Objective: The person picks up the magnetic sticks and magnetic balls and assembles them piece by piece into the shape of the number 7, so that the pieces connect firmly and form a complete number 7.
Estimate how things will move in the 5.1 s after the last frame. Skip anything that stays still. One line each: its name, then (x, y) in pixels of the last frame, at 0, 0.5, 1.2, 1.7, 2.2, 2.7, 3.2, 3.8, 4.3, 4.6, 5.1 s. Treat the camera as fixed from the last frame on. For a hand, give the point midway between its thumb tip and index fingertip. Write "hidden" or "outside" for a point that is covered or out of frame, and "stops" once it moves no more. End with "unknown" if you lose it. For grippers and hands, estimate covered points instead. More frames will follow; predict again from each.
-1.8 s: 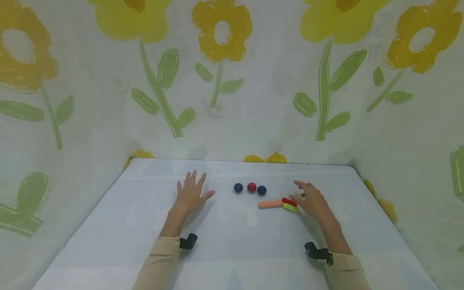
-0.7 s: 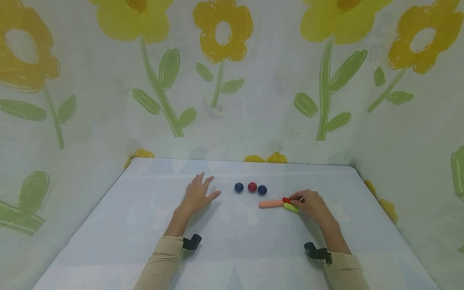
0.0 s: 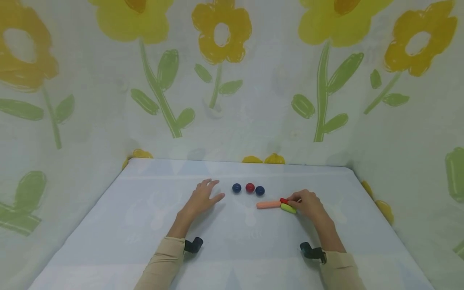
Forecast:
dark blue magnetic ball: (236, 188) (236, 188) (236, 188) (237, 188) (237, 188) (237, 188) (237, 188) (234, 192) (232, 195) (231, 197) (229, 200)
left hand: (219, 189) (227, 190) (234, 189) (237, 188) (238, 189) (238, 189) (238, 189) (235, 193) (233, 197) (232, 199) (230, 202)

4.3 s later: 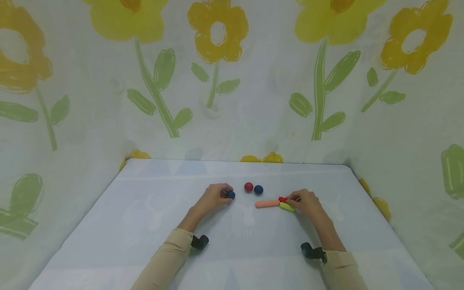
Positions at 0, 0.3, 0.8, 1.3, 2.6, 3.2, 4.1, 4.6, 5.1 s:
short red magnetic stick: (284, 200) (284, 200) (284, 200) (284, 200) (285, 200) (285, 199) (282, 192) (274, 191) (264, 192)
right hand: (286, 203) (286, 203) (287, 203) (287, 203) (288, 203) (288, 201) (284, 194) (277, 194) (265, 194)

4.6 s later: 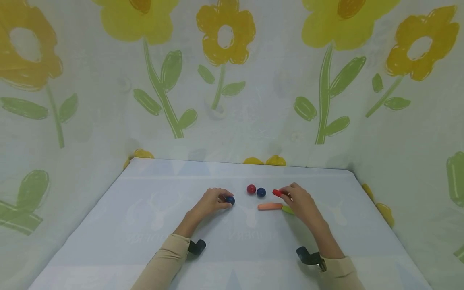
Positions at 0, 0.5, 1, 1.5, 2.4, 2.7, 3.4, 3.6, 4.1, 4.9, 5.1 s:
short red magnetic stick: (278, 193) (268, 194) (261, 196) (255, 198) (248, 204) (247, 204) (243, 206) (243, 206) stops
right hand: (280, 196) (269, 197) (262, 199) (256, 202) (249, 207) (248, 207) (245, 209) (244, 209) (241, 210) stops

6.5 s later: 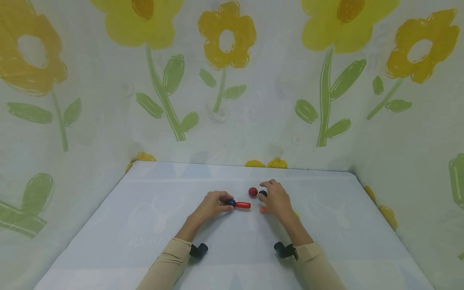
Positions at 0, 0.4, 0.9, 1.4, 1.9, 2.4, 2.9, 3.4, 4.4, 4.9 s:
dark blue magnetic ball: (263, 194) (264, 194) (264, 193) (265, 194) (265, 195) (262, 193) (259, 193) (257, 198) (256, 203) (256, 204)
right hand: (258, 192) (261, 193) (262, 195) (263, 195) (262, 196) (260, 195) (255, 195) (254, 200) (253, 206) (253, 207)

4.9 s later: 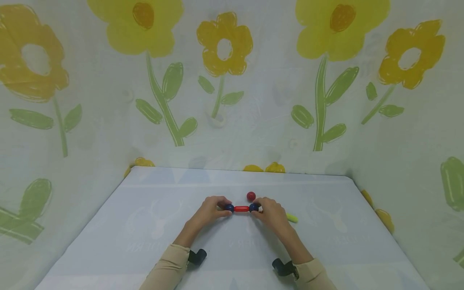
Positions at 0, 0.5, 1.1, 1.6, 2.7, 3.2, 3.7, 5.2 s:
long peach magnetic stick: (263, 213) (263, 213) (263, 213) (263, 213) (263, 213) (273, 213) (274, 213) (270, 211)
right hand: (251, 211) (251, 213) (252, 213) (257, 214) (260, 214) (278, 216) (277, 216) (270, 216)

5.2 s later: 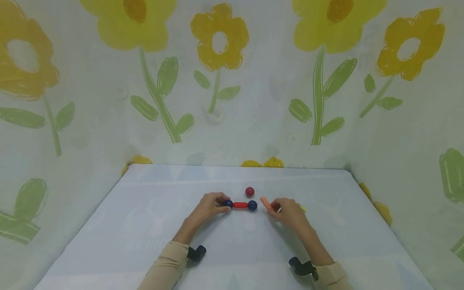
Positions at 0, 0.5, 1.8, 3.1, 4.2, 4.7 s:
long peach magnetic stick: (268, 206) (265, 209) (257, 218) (254, 222) stops
right hand: (268, 212) (263, 211) (255, 217) (251, 223) stops

